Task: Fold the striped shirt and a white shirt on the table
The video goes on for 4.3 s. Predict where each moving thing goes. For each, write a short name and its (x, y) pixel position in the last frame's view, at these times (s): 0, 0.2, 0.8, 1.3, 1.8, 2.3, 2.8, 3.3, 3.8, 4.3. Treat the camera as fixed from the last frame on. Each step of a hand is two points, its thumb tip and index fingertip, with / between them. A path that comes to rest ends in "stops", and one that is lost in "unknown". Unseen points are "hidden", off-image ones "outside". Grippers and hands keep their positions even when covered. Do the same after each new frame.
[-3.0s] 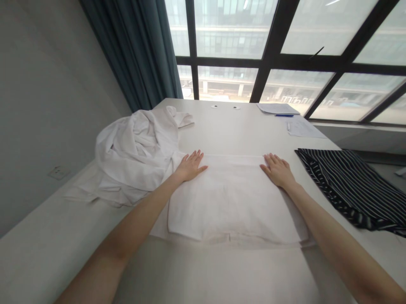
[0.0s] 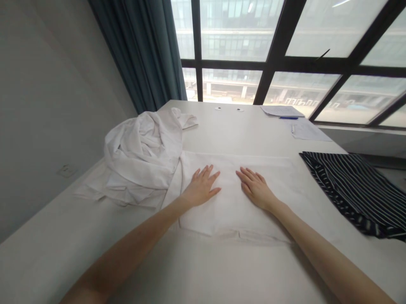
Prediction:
left hand: (218, 188)/(218, 173) (217, 186)/(217, 171) (200, 182)/(200, 170) (196, 180)/(198, 171) (196, 180)/(198, 171) (195, 180)/(198, 170) (186, 174)/(187, 163) (185, 174)/(189, 165) (185, 202)/(186, 187) (184, 209)/(189, 196)
right hand: (243, 183)/(237, 173) (253, 180)/(250, 169) (284, 177)/(285, 169) (289, 178)/(288, 170) (289, 178)/(286, 172) (289, 178)/(286, 172) (289, 178)/(286, 172) stops

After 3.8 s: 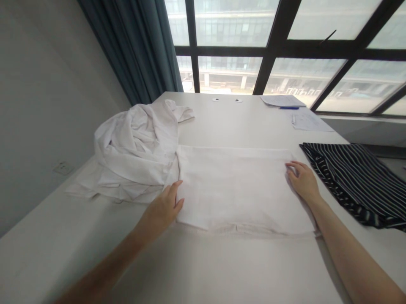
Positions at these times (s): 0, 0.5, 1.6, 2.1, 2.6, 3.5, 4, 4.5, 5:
left hand: (181, 198)/(182, 182) (179, 205)/(185, 191) (185, 221)/(190, 209) (189, 227)/(187, 230) (188, 227)/(195, 231) (182, 204)/(191, 194) (180, 202)/(185, 188) (187, 210)/(195, 195) (193, 224)/(203, 206)
right hand: (288, 170)/(285, 165) (291, 171)/(287, 165) (289, 171)/(285, 166) (290, 171)/(285, 166) (289, 170)/(285, 166) (232, 216)/(225, 210) (215, 236)/(207, 235) (218, 228)/(213, 240) (292, 175)/(299, 170)

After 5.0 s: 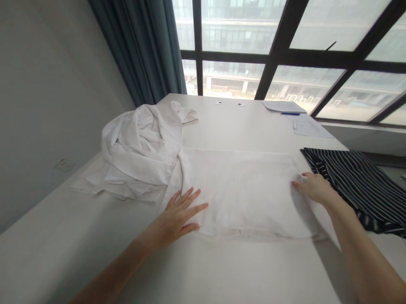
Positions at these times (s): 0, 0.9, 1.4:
partly folded white shirt: (243, 192) (261, 198) (275, 203)
left hand: (196, 223)/(207, 206) (196, 222)/(204, 201) (200, 226)/(208, 217)

